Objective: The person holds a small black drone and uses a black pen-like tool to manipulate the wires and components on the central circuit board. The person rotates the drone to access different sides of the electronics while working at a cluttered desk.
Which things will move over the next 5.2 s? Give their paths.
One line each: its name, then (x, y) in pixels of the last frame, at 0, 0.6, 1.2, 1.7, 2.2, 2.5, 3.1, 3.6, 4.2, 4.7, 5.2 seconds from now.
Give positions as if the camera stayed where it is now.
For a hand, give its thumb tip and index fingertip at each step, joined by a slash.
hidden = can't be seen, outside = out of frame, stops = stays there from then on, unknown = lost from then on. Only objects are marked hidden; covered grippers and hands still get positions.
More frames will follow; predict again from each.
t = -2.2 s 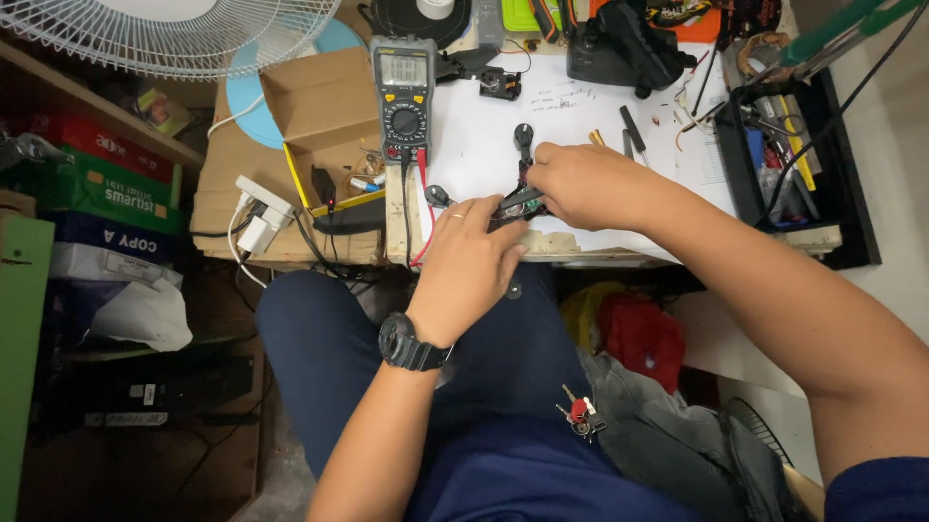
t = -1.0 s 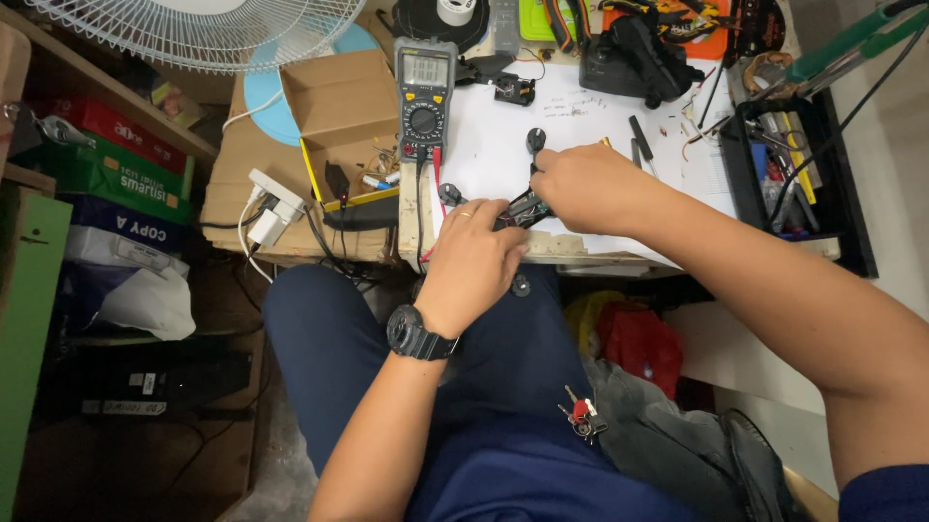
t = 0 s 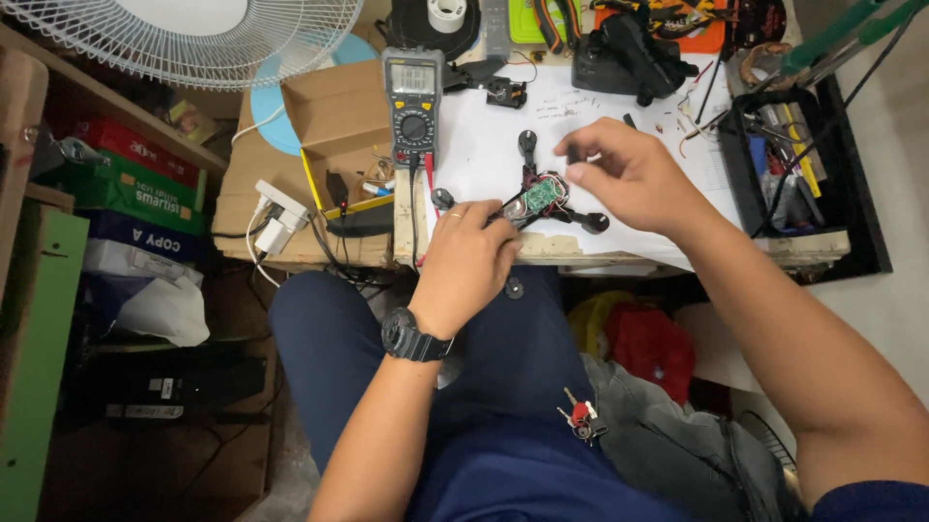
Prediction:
black pen-like precision screwdriver: (578, 152) (584, 173) (580, 175) (577, 176) (573, 176) (560, 177) (556, 166) (554, 168) (559, 167) (554, 169) (552, 169)
left hand: (514, 244)/(513, 235) (524, 229)/(537, 195) (515, 221)/(546, 200) (515, 222)/(545, 200) (515, 223)/(544, 198) (526, 219)/(541, 201) (538, 206)/(539, 200) (528, 224)/(522, 193) (529, 224)/(534, 211) stops
right hand: (569, 170)/(560, 152) (562, 188)/(567, 174) (565, 189)/(563, 176) (565, 190)/(562, 176) (561, 188)/(559, 177) (553, 191)/(549, 180) (561, 175)/(543, 136) (549, 176)/(537, 141) (552, 175)/(543, 142) (548, 178)/(537, 146) (546, 174)/(527, 141)

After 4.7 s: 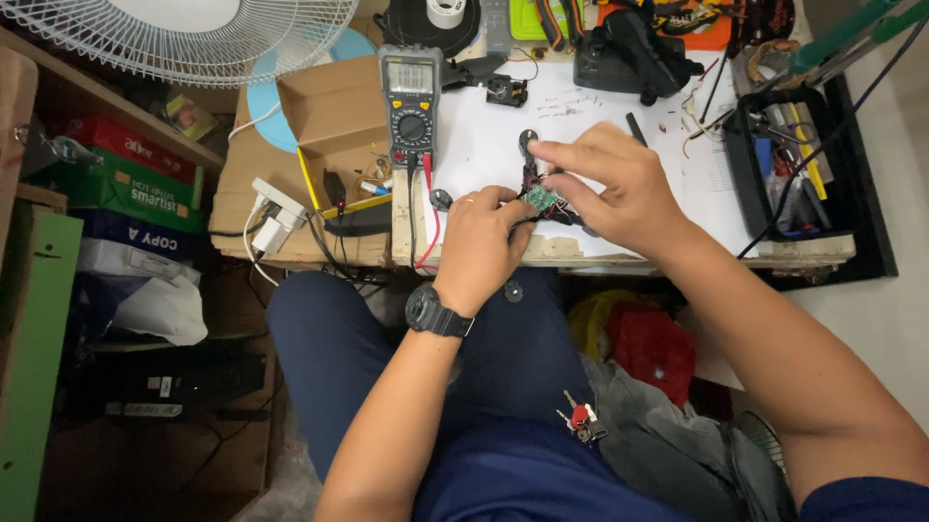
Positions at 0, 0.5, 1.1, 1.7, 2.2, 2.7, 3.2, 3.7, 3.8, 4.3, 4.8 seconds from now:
black pen-like precision screwdriver: (553, 171) (551, 172) (555, 167) (553, 167) (530, 126) (471, 153) (480, 133) (568, 143) (575, 144) (577, 149) (652, 78)
left hand: (529, 224)/(534, 214) (530, 225)/(534, 213) (529, 225)/(532, 215) (530, 223)/(534, 213) (529, 227)/(535, 213) (504, 240)/(506, 222) (465, 211)/(468, 197) (533, 141)/(543, 158) (545, 146)/(554, 158) (533, 155)/(539, 166) (519, 151)/(525, 159)
right hand: (547, 181)/(535, 148) (545, 177)/(526, 143) (548, 177)/(537, 137) (544, 177)/(529, 132) (513, 134)/(502, 126) (478, 157)/(474, 153) (484, 143)/(481, 134) (561, 143)/(555, 148) (572, 146)/(564, 147) (555, 155)/(540, 153) (620, 84)/(639, 69)

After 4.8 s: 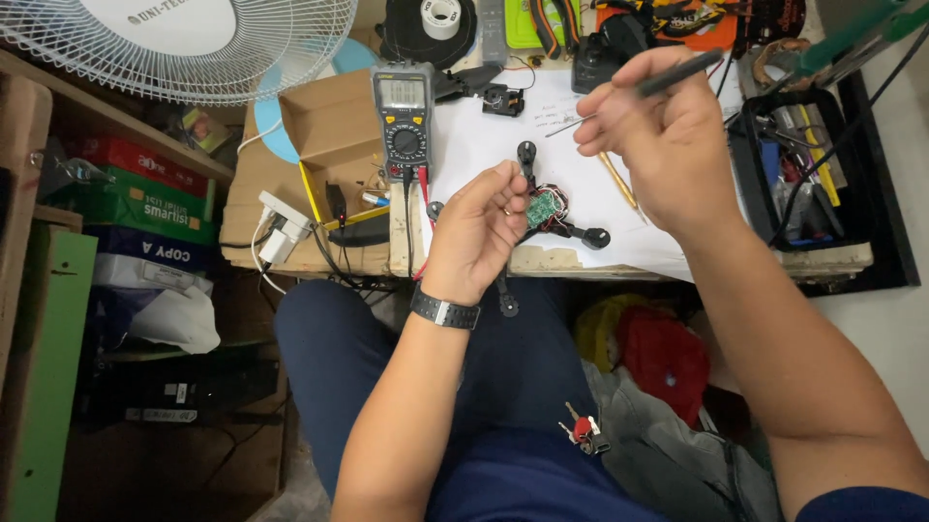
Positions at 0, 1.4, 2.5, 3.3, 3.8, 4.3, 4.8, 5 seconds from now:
black pen-like precision screwdriver: (639, 91) (588, 133) (572, 157) (564, 167) (558, 159) (560, 171) (555, 166) (558, 161)
left hand: (510, 165)/(516, 172) (512, 169)/(525, 174) (496, 187)/(497, 179) (515, 182)/(512, 173) (571, 172)/(563, 153) (550, 181)/(546, 149) (524, 240)/(512, 215) (523, 241)/(512, 215)
right hand: (605, 99)/(625, 83) (544, 157)/(559, 135) (556, 181)/(555, 164) (558, 187)/(553, 171) (573, 181)/(557, 145) (566, 153)/(550, 134) (553, 161)/(538, 133) (562, 155)/(539, 124)

